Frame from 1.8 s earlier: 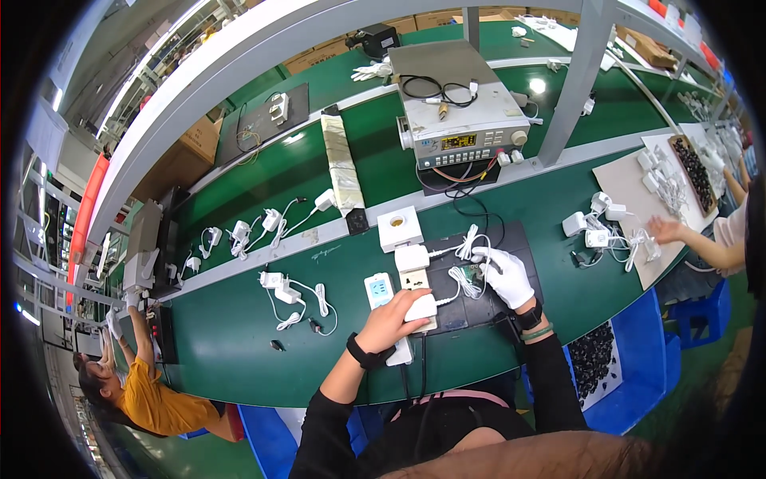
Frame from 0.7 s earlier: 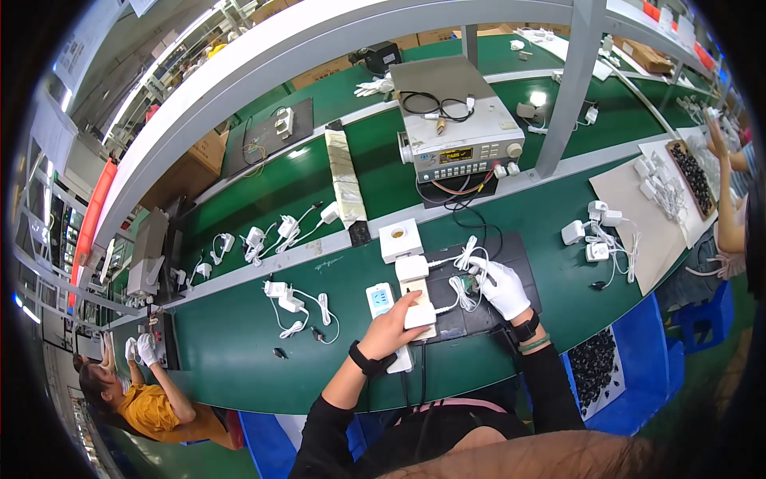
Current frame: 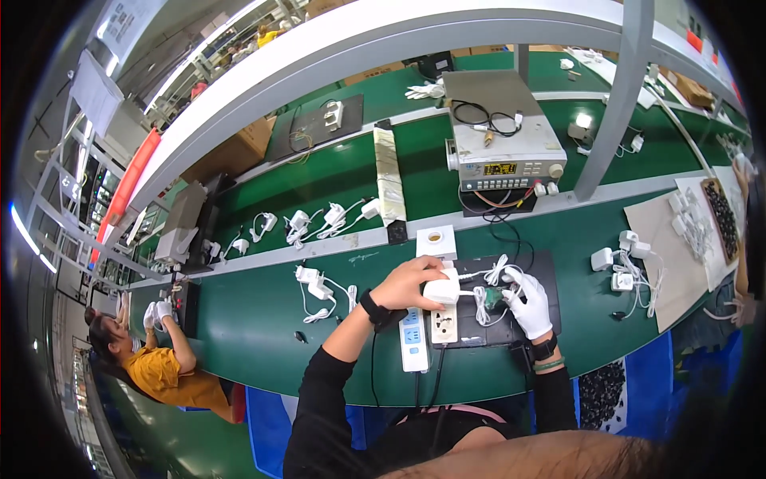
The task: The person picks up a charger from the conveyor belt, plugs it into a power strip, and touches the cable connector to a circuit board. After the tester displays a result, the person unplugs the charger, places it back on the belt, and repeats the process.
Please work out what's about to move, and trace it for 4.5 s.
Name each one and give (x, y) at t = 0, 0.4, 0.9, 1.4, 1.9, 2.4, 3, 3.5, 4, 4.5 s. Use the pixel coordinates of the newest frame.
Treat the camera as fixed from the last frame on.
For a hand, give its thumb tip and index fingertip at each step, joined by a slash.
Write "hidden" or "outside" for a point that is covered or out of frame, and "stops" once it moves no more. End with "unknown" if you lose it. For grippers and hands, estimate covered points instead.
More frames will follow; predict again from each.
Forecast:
white charger with cable: (448, 275) (474, 323) (502, 327) (488, 316) (431, 146) (444, 182) (444, 182) (444, 182) hidden hidden
white charger with cable: (442, 291) (453, 325) (486, 345) (458, 299) (406, 134) (444, 164) (444, 164) (444, 164) hidden hidden
white charger with cable: (371, 208) (371, 208) (371, 208) (371, 208) (371, 208) (371, 208) (350, 210) (412, 306) (445, 271) (445, 271)
left hand: (438, 307)/(445, 279) (446, 340)/(458, 314) (480, 361)/(495, 335) (454, 316)/(465, 285) (410, 138)/(409, 136) (397, 173)/(396, 164) (340, 222)/(347, 208) (410, 308)/(421, 286) (443, 267)/(448, 262) (448, 272)/(451, 260)
right hand: (504, 294)/(507, 271) (502, 294)/(503, 274) (508, 289)/(509, 270) (526, 291)/(529, 272) (535, 284)/(537, 269) (534, 287)/(535, 272) (524, 288)/(525, 270) (445, 367)/(439, 306) (592, 307)/(576, 287) (512, 288)/(515, 282)

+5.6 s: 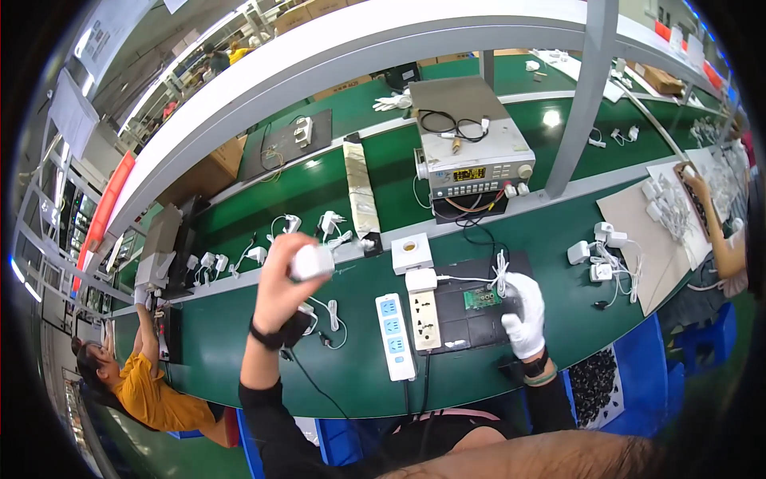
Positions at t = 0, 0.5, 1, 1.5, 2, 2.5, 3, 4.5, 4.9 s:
white charger with cable: (421, 280) (421, 280) (421, 280) (421, 280) (354, 175) (400, 159) hidden hidden hidden
white charger with cable: (311, 262) (374, 291) (427, 328) stops
white charger with cable: (329, 222) (329, 222) (329, 222) (329, 222) (332, 220) (334, 219) (335, 219) (418, 268) (421, 286)
left hand: (326, 276)/(315, 245) (376, 305)/(373, 289) (428, 342)/(424, 316) (410, 303)/(409, 275) (352, 193)/(340, 171) (352, 220)/(356, 209) (336, 225)/(333, 201) (413, 278)/(416, 266) (417, 294)/(431, 267)
right hand: (496, 322)/(507, 276) (481, 393)/(471, 382) (532, 336)/(531, 329) (491, 292)/(488, 281) (488, 288)/(484, 275) (483, 298)/(478, 281) (482, 297)/(478, 278) (555, 266)/(541, 256) (496, 293)/(489, 283)

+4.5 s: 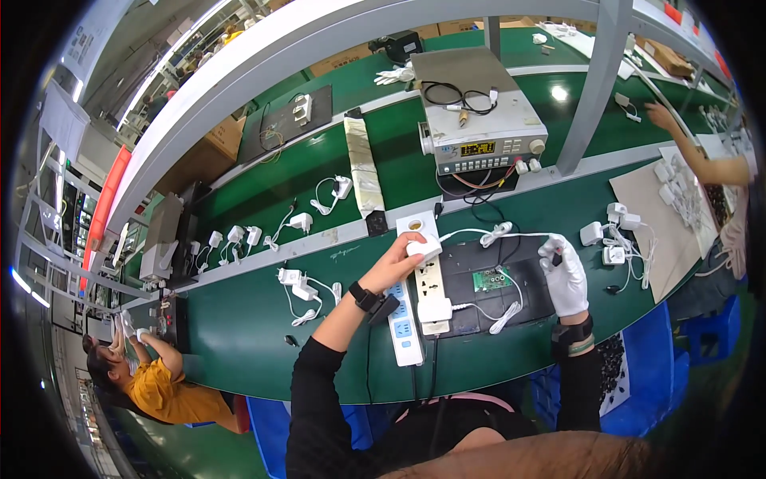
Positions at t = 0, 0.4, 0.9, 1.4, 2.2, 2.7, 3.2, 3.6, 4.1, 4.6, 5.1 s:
white charger with cable: (424, 248) (427, 266) stops
white charger with cable: (300, 222) (300, 222) (300, 222) (300, 222) (300, 222) (300, 222) (300, 222) (300, 222) (300, 222) (333, 206) (321, 228)
left hand: (418, 257)/(422, 245) (424, 274)/(437, 246) (426, 274)/(438, 249) (389, 226)/(393, 213) (417, 325)/(424, 294) (429, 328)/(436, 299) (431, 326)/(436, 299) (432, 325)/(437, 298) (427, 325)/(433, 299) (345, 205)/(335, 180) (336, 224)/(331, 212)
right hand: (568, 246)/(553, 236) (506, 273)/(498, 262) (498, 275)/(499, 265) (498, 276)/(500, 265) (497, 274)/(497, 264) (504, 269)/(504, 258) (500, 273)/(499, 264) (498, 274)/(498, 265) stops

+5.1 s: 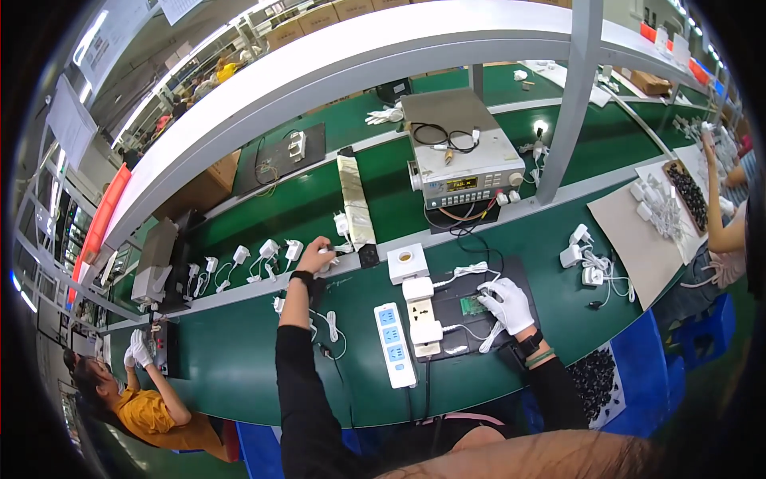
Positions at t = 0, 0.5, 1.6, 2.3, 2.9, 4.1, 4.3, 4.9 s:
white charger with cable: (341, 224) (346, 289) stops
white charger with cable: (324, 255) (332, 336) (348, 340) (348, 342) (348, 342) (352, 344) (351, 343) (346, 346)
left hand: (336, 254)/(330, 243) (336, 338)/(331, 329) (356, 333)/(349, 327) (351, 327)/(343, 320) (349, 325)/(342, 319) (353, 329)/(345, 320) (352, 328)/(345, 320) (350, 320)/(341, 307)

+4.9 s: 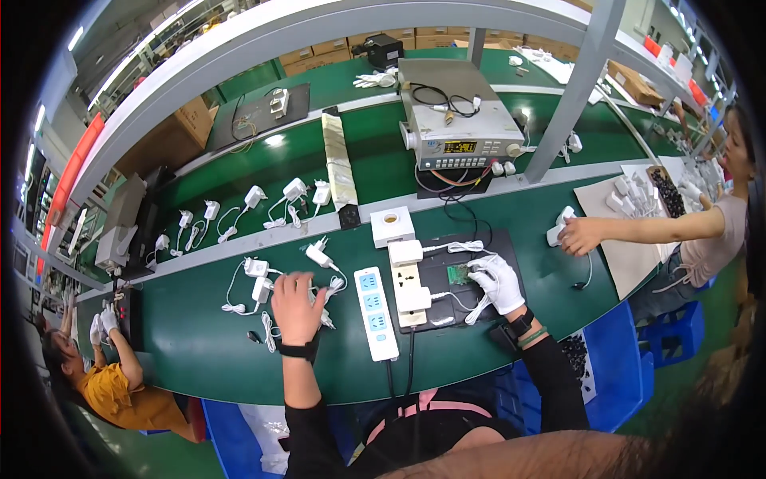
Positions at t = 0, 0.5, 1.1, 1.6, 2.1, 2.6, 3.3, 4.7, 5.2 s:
white charger with cable: (405, 253) (359, 215) (250, 295) (240, 328) (232, 336) (225, 343) stops
left hand: (323, 288)/(314, 273) (363, 231)/(353, 205) (268, 302)/(235, 293) (257, 324)/(238, 320) (243, 323)/(217, 323) (265, 294)/(257, 288) (295, 299)/(297, 296) (307, 218)/(312, 207) (279, 222)/(269, 193)
right hand: (476, 273)/(475, 263) (476, 266)/(475, 252) (435, 274)/(433, 261) (431, 261)/(423, 254) (558, 235)/(555, 218) (536, 222)/(534, 216) (491, 270)/(489, 261) (470, 276)/(468, 263) (496, 268)/(495, 247)

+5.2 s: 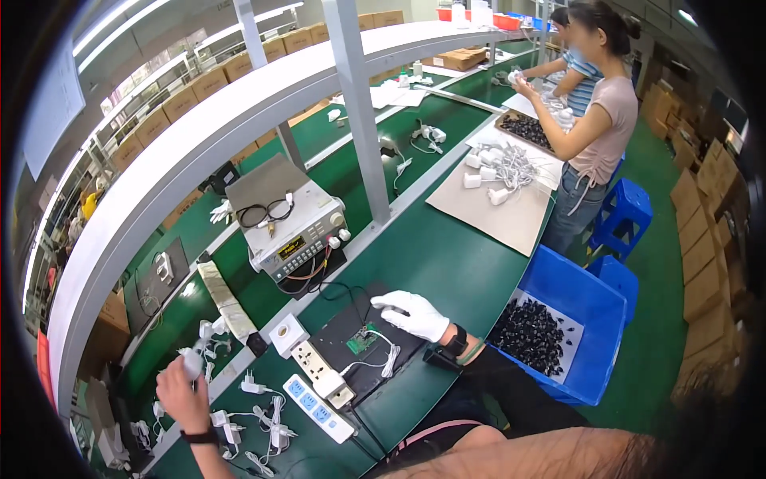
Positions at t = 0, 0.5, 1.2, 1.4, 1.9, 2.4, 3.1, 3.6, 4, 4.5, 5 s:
white charger with cable: (328, 383) (328, 383) (328, 383) (328, 383) (328, 383) (228, 322) hidden hidden hidden hidden hidden
white charger with cable: (191, 363) (237, 410) (309, 355) (302, 346) (307, 350) stops
white charger with cable: (229, 332) (229, 332) (229, 332) (229, 332) (229, 332) (228, 331) (226, 329) (208, 404) (249, 399) (328, 379) (336, 384)
left hand: (205, 377)/(184, 359) (249, 418)/(216, 393) (310, 371)/(294, 354) (307, 361)/(290, 348) (316, 374)/(300, 356) (238, 337)/(221, 310) (233, 334)/(224, 329) (226, 402)/(216, 390) (268, 401)/(258, 392) (326, 375)/(329, 368) (335, 380)/(334, 371)
right hand: (383, 320)/(373, 304) (341, 409)/(321, 392) (386, 299)/(379, 293) (385, 322)/(376, 316) (378, 336)/(369, 328) (374, 329)/(363, 319) (373, 340)/(361, 328) (363, 328)/(359, 285) (373, 415)/(360, 405) (445, 348)/(443, 347) (380, 335)/(374, 328)

